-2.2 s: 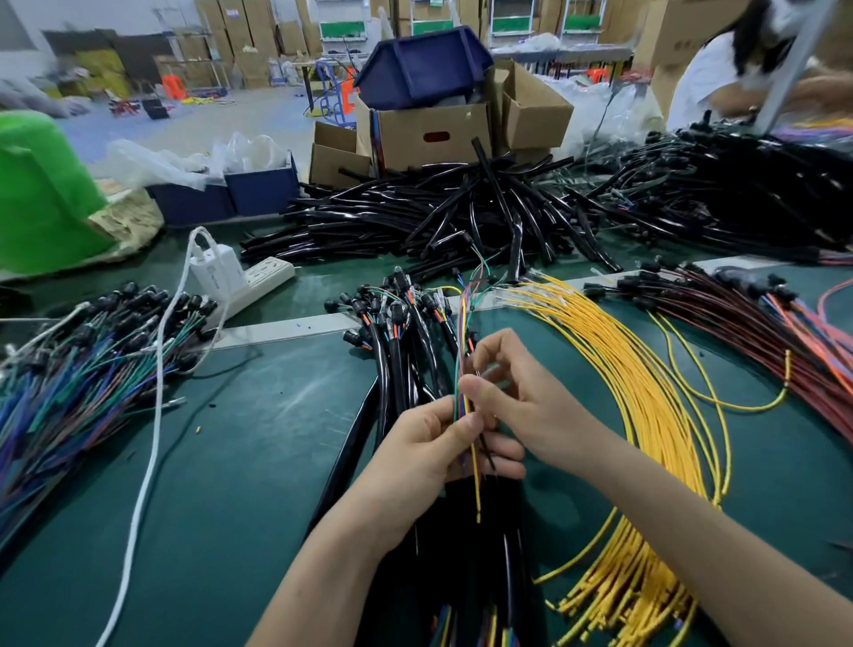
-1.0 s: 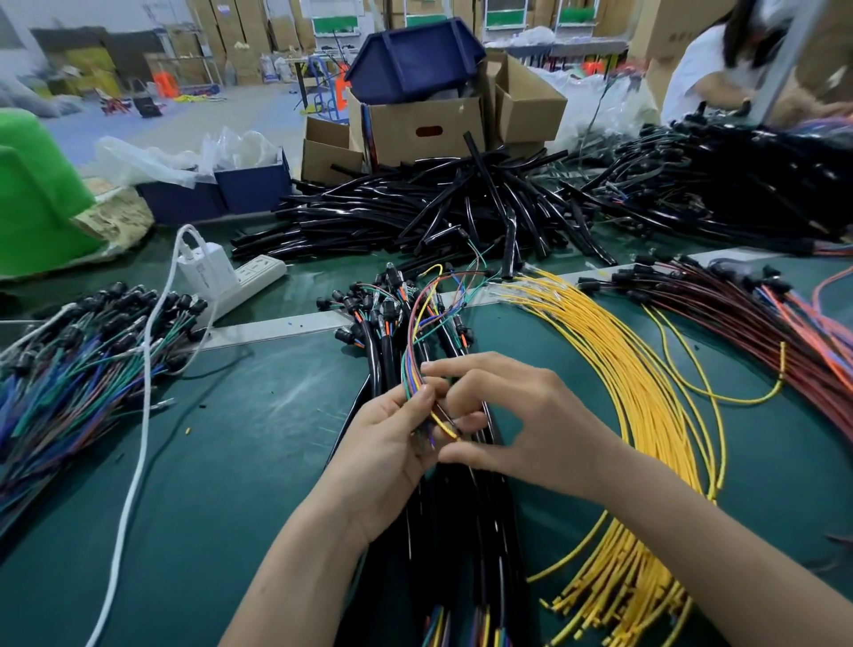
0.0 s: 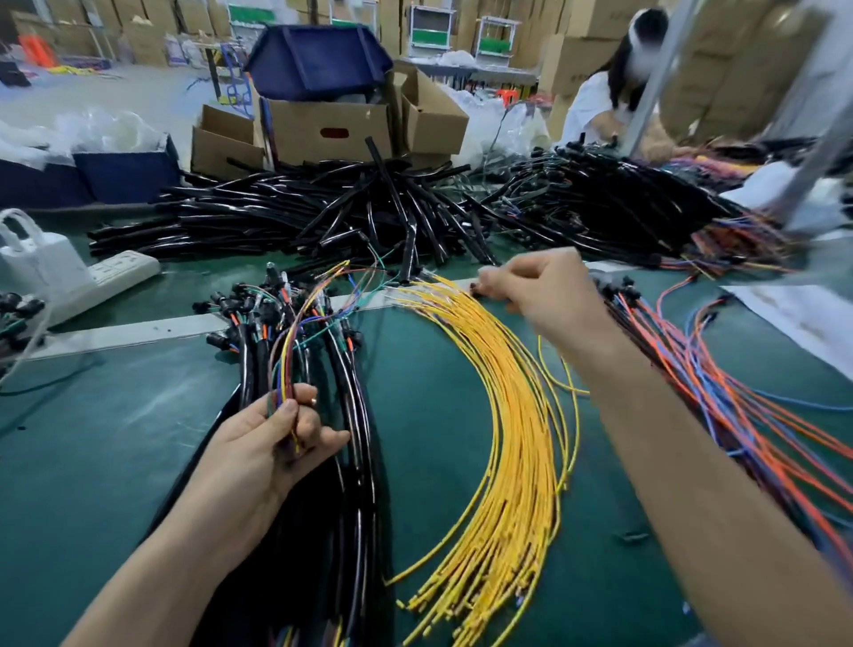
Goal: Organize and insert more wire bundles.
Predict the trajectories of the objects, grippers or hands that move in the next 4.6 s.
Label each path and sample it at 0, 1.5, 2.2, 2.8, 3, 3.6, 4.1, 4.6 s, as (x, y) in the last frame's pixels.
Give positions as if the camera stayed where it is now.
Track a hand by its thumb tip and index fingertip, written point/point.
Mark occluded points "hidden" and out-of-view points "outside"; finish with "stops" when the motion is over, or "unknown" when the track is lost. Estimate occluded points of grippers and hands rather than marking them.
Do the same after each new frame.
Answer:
multicolored wire bundle: (284, 363) (296, 367) (302, 370) (314, 361) (327, 358) (298, 351) (232, 267) (268, 249)
orange and blue wire pair: hidden (353, 241) (398, 338) (343, 343) (367, 295) (352, 342) (314, 305) (268, 260)
left hand: (298, 396)/(318, 393) (316, 397)/(326, 405) (329, 408)/(335, 417) (329, 413)/(355, 410) (340, 410)/(363, 415) (259, 396)/(274, 429) (249, 281)/(231, 312) (237, 238)/(254, 229)
right hand: (477, 272)/(480, 292) (419, 113)/(416, 118) (354, 234)/(341, 238) (367, 253)/(362, 249) (406, 237)/(414, 218) (369, 260)/(392, 287) (246, 272)/(216, 264) (289, 247)/(272, 250)

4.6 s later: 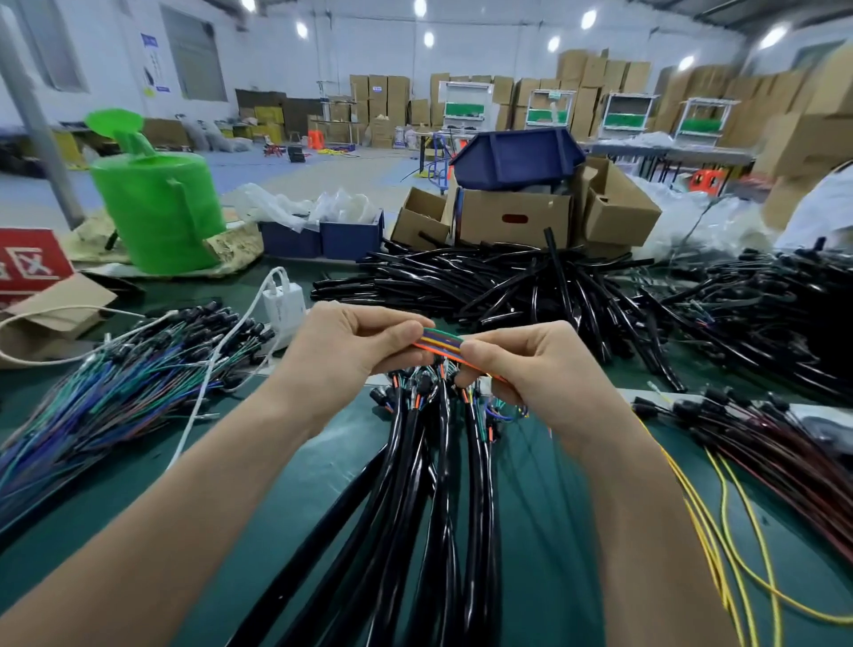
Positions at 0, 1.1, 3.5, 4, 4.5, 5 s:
multicolored wire bundle: (443, 343) (450, 313) (570, 415) (542, 411) (521, 370) (494, 369)
orange and blue wire pair: (440, 352) (438, 311) (605, 447) (581, 443) (550, 411) (521, 399)
black plastic sleeve: hidden hidden (557, 310) (456, 252) (365, 268) (400, 346)
left hand: (420, 329)/(436, 324) (411, 298)/(437, 286) (538, 324)/(543, 322) (407, 171)/(401, 149) (406, 248)/(422, 232) (449, 345)/(471, 337)
right hand: (460, 344)/(446, 345) (454, 326)/(448, 304) (533, 362)/(536, 368) (511, 357)/(512, 360) (507, 328)/(497, 323) (477, 338)/(455, 322)

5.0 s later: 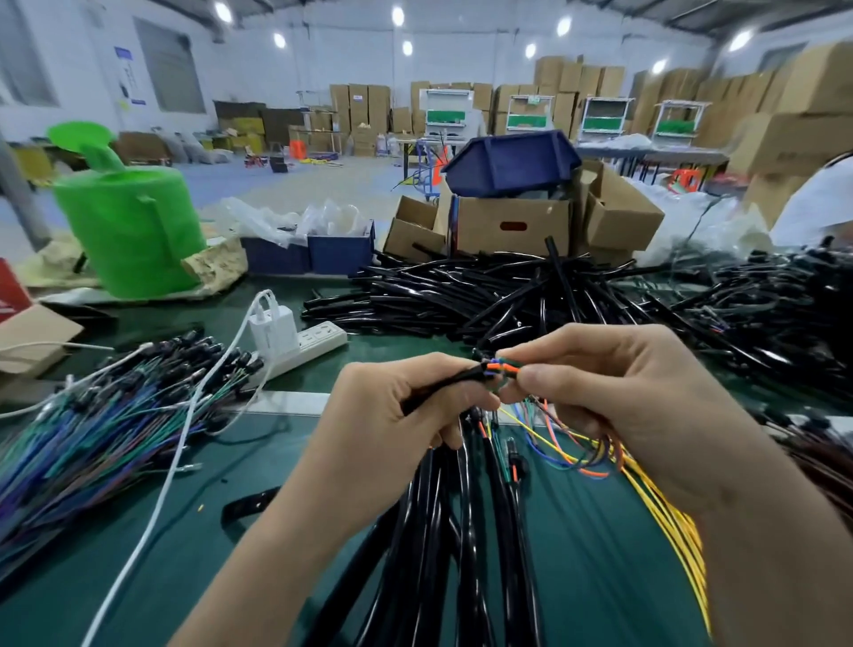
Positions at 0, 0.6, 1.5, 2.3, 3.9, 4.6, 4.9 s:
multicolored wire bundle: (546, 430) (538, 434) (553, 469) (550, 472) (348, 536) (400, 507) (410, 496)
orange and blue wire pair: (586, 471) (575, 469) (588, 485) (577, 481) (354, 543) (400, 507) (410, 496)
black plastic sleeve: (420, 398) (442, 389) (449, 445) (446, 448) (294, 532) (321, 518) (349, 484)
left hand: (480, 394)/(508, 384) (475, 389)/(504, 388) (502, 448)/(504, 482) (489, 461)/(486, 489) (329, 529)/(293, 604) (294, 541)/(221, 582) (347, 529)/(286, 571)
right hand: (524, 392)/(490, 369) (498, 393)/(489, 375) (489, 446)/(490, 437) (478, 453)/(493, 447) (319, 457)/(295, 403) (350, 421)/(353, 408) (347, 356)/(310, 420)

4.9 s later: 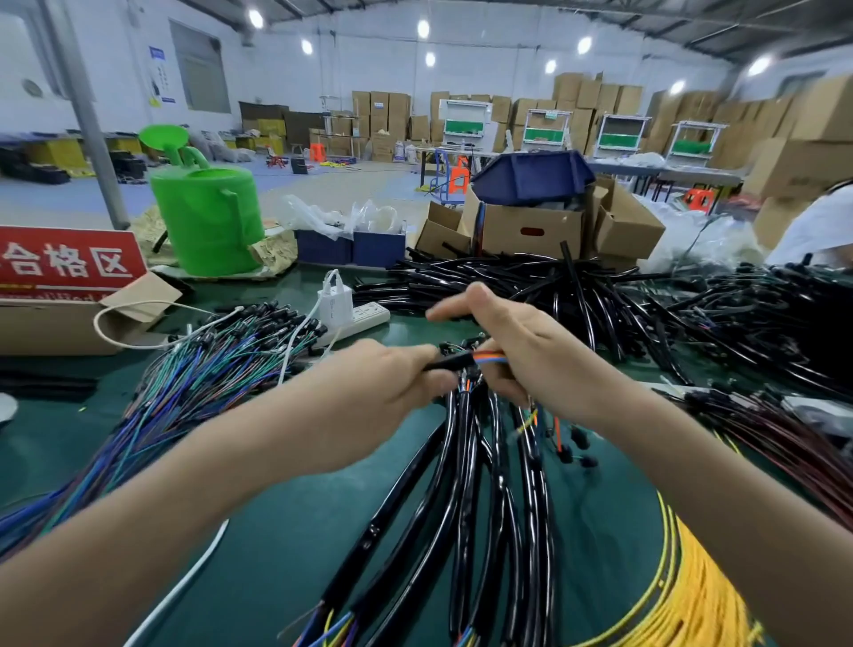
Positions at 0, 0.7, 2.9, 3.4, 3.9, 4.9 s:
black plastic sleeve: (446, 363) (460, 397) (486, 512) (461, 447) (482, 499) hidden
left hand: (456, 373)/(419, 396) (472, 394)/(474, 404) (475, 506)/(449, 499) unknown
right hand: (470, 274)/(427, 324) (433, 339)/(419, 258) (505, 523)/(519, 519) (561, 304)/(557, 290) (452, 411)/(469, 366) (435, 417)/(453, 378)

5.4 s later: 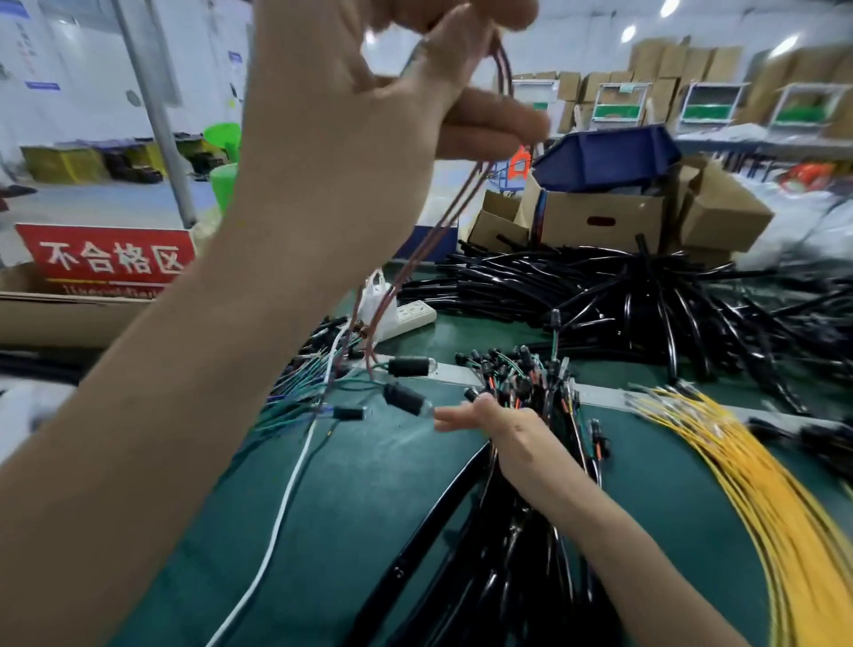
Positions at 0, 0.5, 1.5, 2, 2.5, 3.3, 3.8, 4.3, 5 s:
blue, green and brown wire bundle: (359, 302) (499, 372) hidden hidden (630, 402) (553, 424) (583, 341) (678, 284) (531, 376)
right hand: (472, 396)/(425, 415) (466, 402)/(445, 402) unknown

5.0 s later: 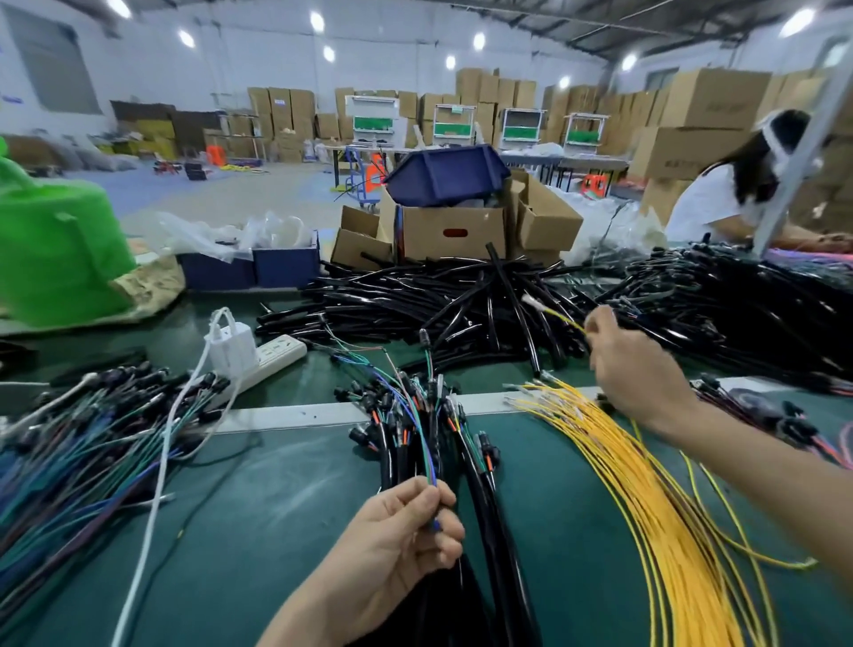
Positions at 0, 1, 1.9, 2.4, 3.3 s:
single yellow wire: (573, 324) (458, 344) (400, 386) (387, 380) (386, 385)
left hand: (443, 494)/(452, 505) (437, 498)/(449, 510) (442, 519)/(465, 525) (432, 507)/(447, 513) (440, 510)/(453, 503)
right hand: (595, 332)/(591, 338) (433, 224)/(398, 231) (368, 300)/(355, 263) (634, 380)/(625, 379) (702, 261)/(702, 260)

